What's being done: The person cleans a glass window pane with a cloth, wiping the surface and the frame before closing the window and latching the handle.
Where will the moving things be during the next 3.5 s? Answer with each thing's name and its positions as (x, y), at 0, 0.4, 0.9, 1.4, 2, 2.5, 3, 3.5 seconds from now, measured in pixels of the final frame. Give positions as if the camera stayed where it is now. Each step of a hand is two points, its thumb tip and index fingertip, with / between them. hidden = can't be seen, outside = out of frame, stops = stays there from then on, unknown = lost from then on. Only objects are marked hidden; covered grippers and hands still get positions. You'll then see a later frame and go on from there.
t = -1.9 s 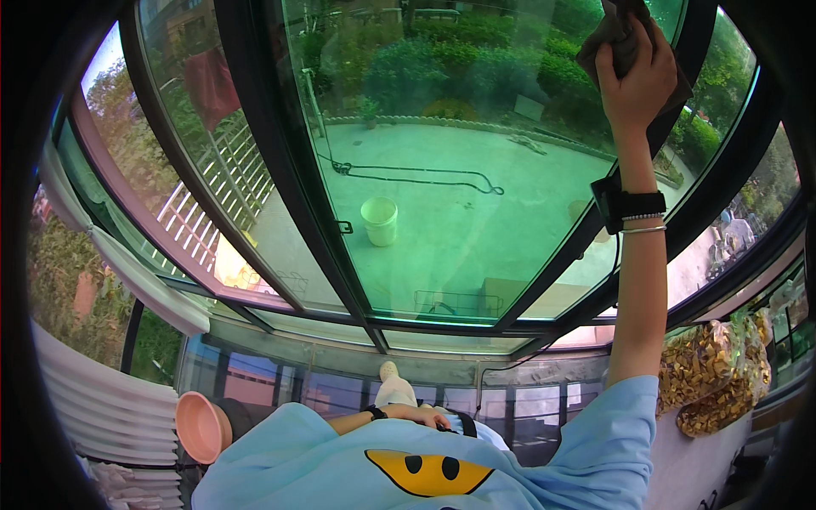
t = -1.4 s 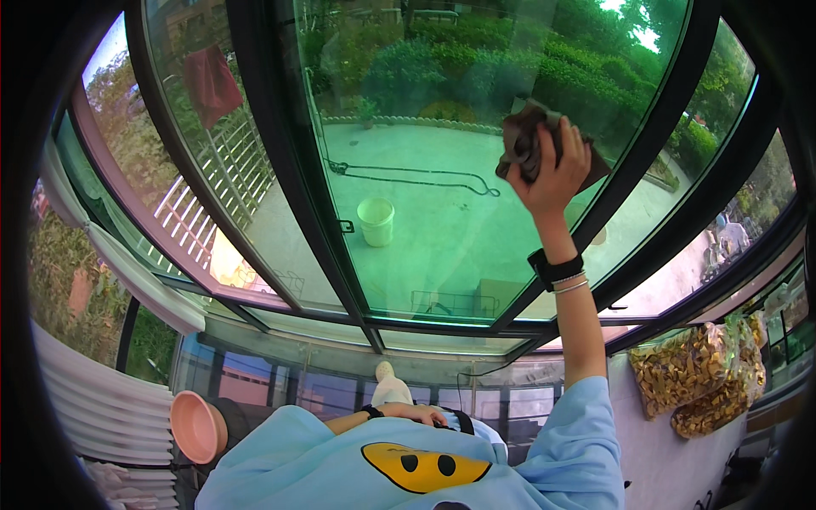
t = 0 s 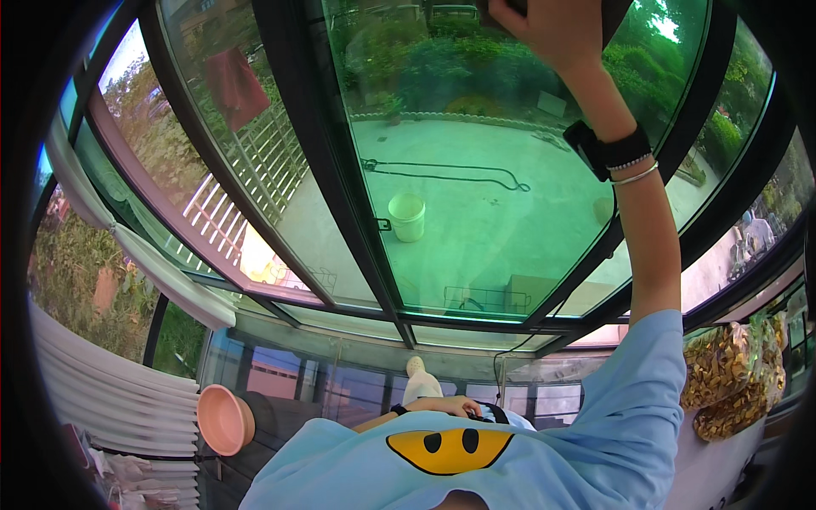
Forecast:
dark brown cleaning cloth: (548, 10) (517, 116) (523, 246) (513, 156) (427, 253) (443, 293) (571, 168) (663, 99)
left hand: (464, 428)/(476, 426) (464, 429)/(475, 426) (440, 425)/(447, 416) (425, 411)/(426, 400) (401, 430)/(402, 434) (411, 395)/(402, 395) (416, 377)/(412, 375) (432, 390)/(432, 388)
right hand: outside (493, 141)/(490, 101) (517, 260)/(505, 245) (489, 167)/(498, 141) (416, 261)/(407, 246) (446, 298)/(436, 289) (568, 175)/(575, 160) (662, 85)/(683, 75)

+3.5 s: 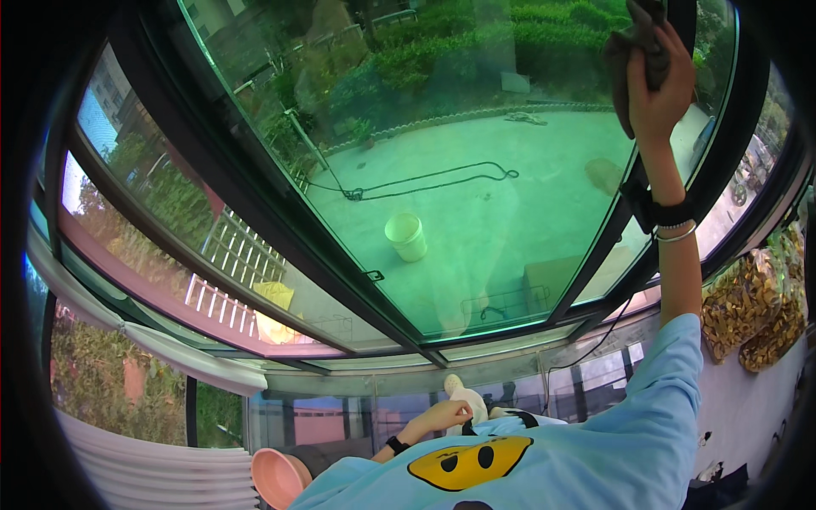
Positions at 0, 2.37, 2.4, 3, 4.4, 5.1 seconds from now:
dark brown cleaning cloth: (640, 61) (477, 180) (464, 187) (442, 321) (484, 334) (512, 366)
left hand: (471, 418)/(470, 415) (508, 459)/(511, 449) (508, 460)/(511, 449) (487, 438)/(479, 429) (476, 432)/(465, 422) (494, 406)/(491, 379)
right hand: (635, 44)/(655, 25) (474, 179)/(481, 150) (452, 183)/(457, 154) (445, 325)/(428, 318) (483, 338)/(471, 335) (513, 350)/(512, 345)

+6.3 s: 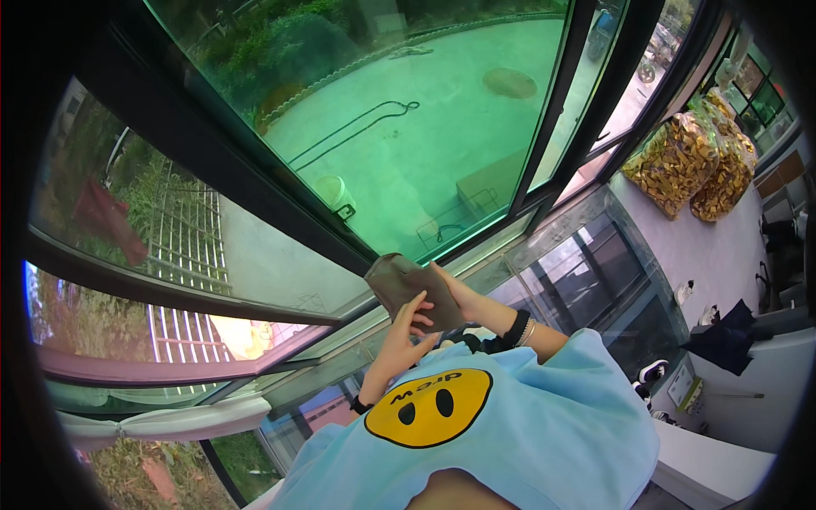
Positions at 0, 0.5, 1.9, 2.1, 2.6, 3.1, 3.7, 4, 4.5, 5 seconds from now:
dark brown cleaning cloth: (412, 292) (474, 63) (511, 80) (526, 102) (513, 202) (491, 233) (414, 281) (421, 274) (496, 230) (458, 257)
left hand: (435, 333)/(425, 295) (370, 319)/(370, 307) (394, 316)/(401, 312) (396, 317)/(404, 313) (395, 331)/(401, 330) (393, 362)/(399, 363) (398, 366)/(404, 366) (402, 359)/(408, 357) (428, 359)/(433, 359) (418, 361)/(423, 359)
right hand: (435, 261)/(408, 284) (456, 90)/(500, 43) (480, 89)/(511, 61) (491, 112)/(522, 89) (505, 202)/(520, 194) (494, 224)/(501, 221) (414, 276)/(418, 274) (424, 266)/(425, 264) (500, 221)/(509, 221) (464, 247)/(472, 252)

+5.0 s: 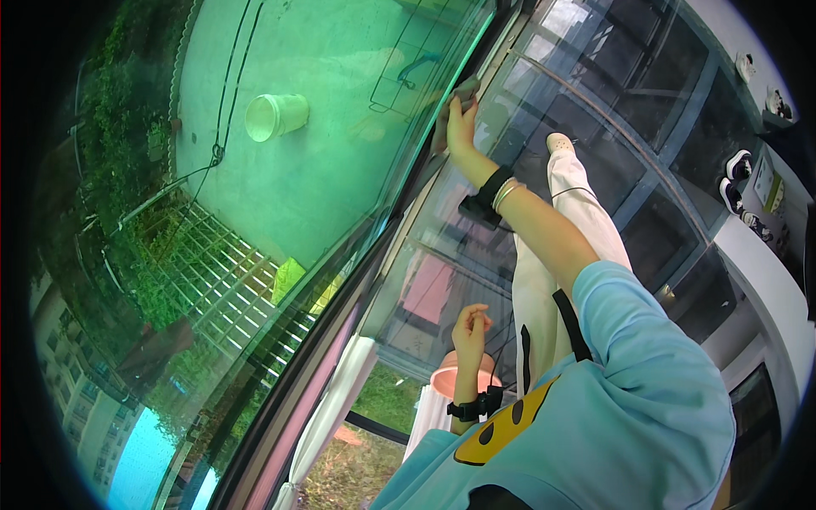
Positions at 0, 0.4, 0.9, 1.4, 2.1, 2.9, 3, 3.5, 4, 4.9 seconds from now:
dark brown cleaning cloth: (454, 112) (415, 192) (532, 195) (701, 130) (763, 161) (738, 125) (731, 116) (719, 101) (725, 103) hidden
green-tinted sliding window with black frame: (229, 172) (229, 172) (229, 172) (73, 147) (72, 139) (54, 252) (66, 255) (96, 323) (129, 416) outside
left hand: (478, 313)/(484, 306) (454, 324)/(460, 317) (455, 219)/(455, 203) unknown
right hand: (454, 96)/(470, 90) (407, 191)/(403, 192) (545, 167)/(524, 172) (725, 124)/(713, 113) (776, 157)/(774, 151) (754, 125)/(748, 118) (748, 112)/(739, 104) (737, 93)/(718, 84) (735, 94)/(724, 84) unknown

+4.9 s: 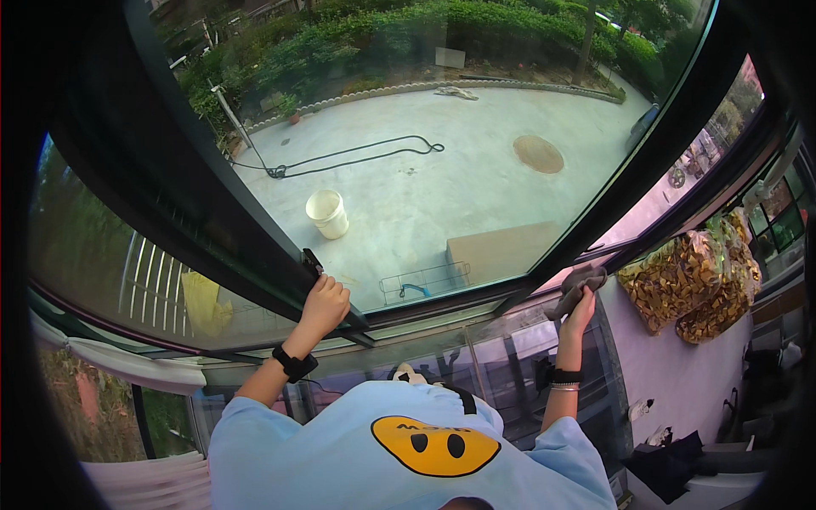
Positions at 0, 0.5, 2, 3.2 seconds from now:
dark brown cleaning cloth: (578, 289) (450, 301) (477, 285) (602, 169)
left hand: (346, 300)/(340, 300) (431, 334)/(425, 291) (490, 306)/(484, 284) (476, 379)/(481, 367)
right hand: (587, 286)/(583, 280) (458, 295)/(452, 293) (486, 282)/(460, 296) (587, 171)/(614, 154)

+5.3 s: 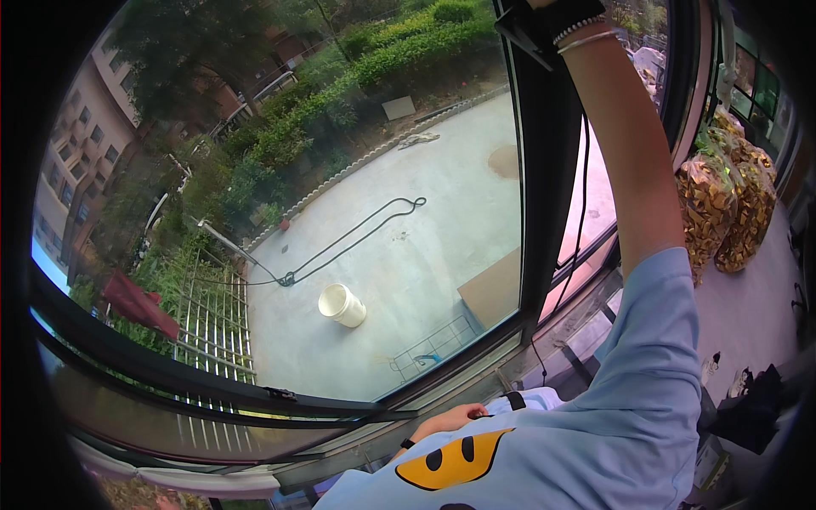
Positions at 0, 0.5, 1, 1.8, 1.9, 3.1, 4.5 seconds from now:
dark brown cleaning cloth: hidden outside (456, 10) outside outside (503, 32) (516, 27)
left hand: (484, 428)/(486, 418) (476, 426)/(485, 406) (469, 420)/(483, 408) (497, 417)/(515, 407) (496, 417)/(515, 407) (446, 412)/(470, 408) (465, 388)/(476, 380)

